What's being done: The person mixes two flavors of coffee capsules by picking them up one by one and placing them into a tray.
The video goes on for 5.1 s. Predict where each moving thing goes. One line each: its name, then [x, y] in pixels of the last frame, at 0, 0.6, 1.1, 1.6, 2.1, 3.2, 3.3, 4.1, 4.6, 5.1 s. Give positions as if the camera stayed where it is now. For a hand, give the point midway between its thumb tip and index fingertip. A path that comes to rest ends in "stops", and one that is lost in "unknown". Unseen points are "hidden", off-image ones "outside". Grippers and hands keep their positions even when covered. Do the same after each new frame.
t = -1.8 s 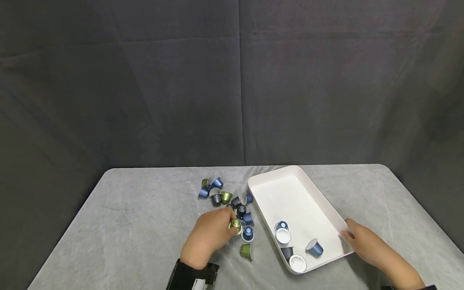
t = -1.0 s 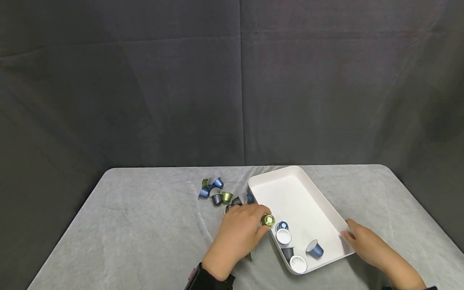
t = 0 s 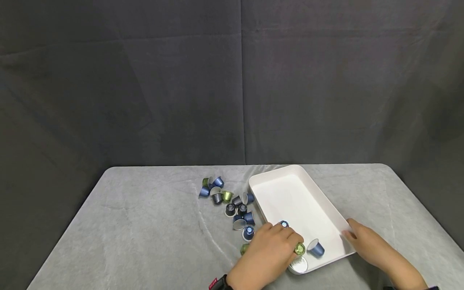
left hand: [295, 241] [295, 245] [294, 242] [289, 237] [279, 228] [243, 217] stops

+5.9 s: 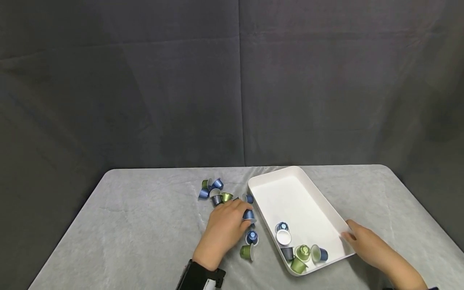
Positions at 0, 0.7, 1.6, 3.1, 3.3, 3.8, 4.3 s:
blue coffee capsule: [249, 216] [270, 223] [293, 241] [302, 215] stops
left hand: [252, 211] [271, 218] [289, 234] [272, 219] [258, 211] [217, 191] [208, 187]

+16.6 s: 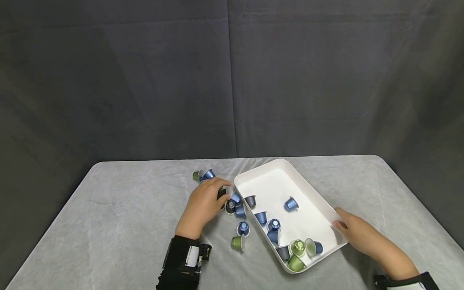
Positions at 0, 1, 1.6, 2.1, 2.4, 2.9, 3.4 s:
black coffee capsule: hidden hidden [219, 201] [219, 201] [219, 201] [217, 196] [226, 190]
left hand: [232, 188] [228, 190] [224, 199] [224, 200] [224, 199] [223, 193] [231, 186]

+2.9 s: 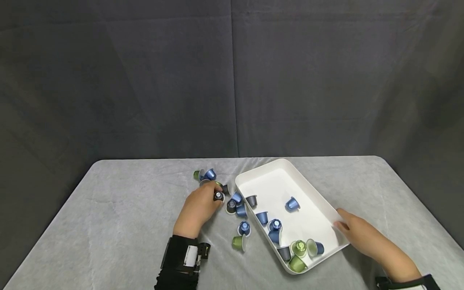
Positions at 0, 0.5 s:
black coffee capsule: [218, 196] [228, 189]
left hand: [224, 193] [232, 186]

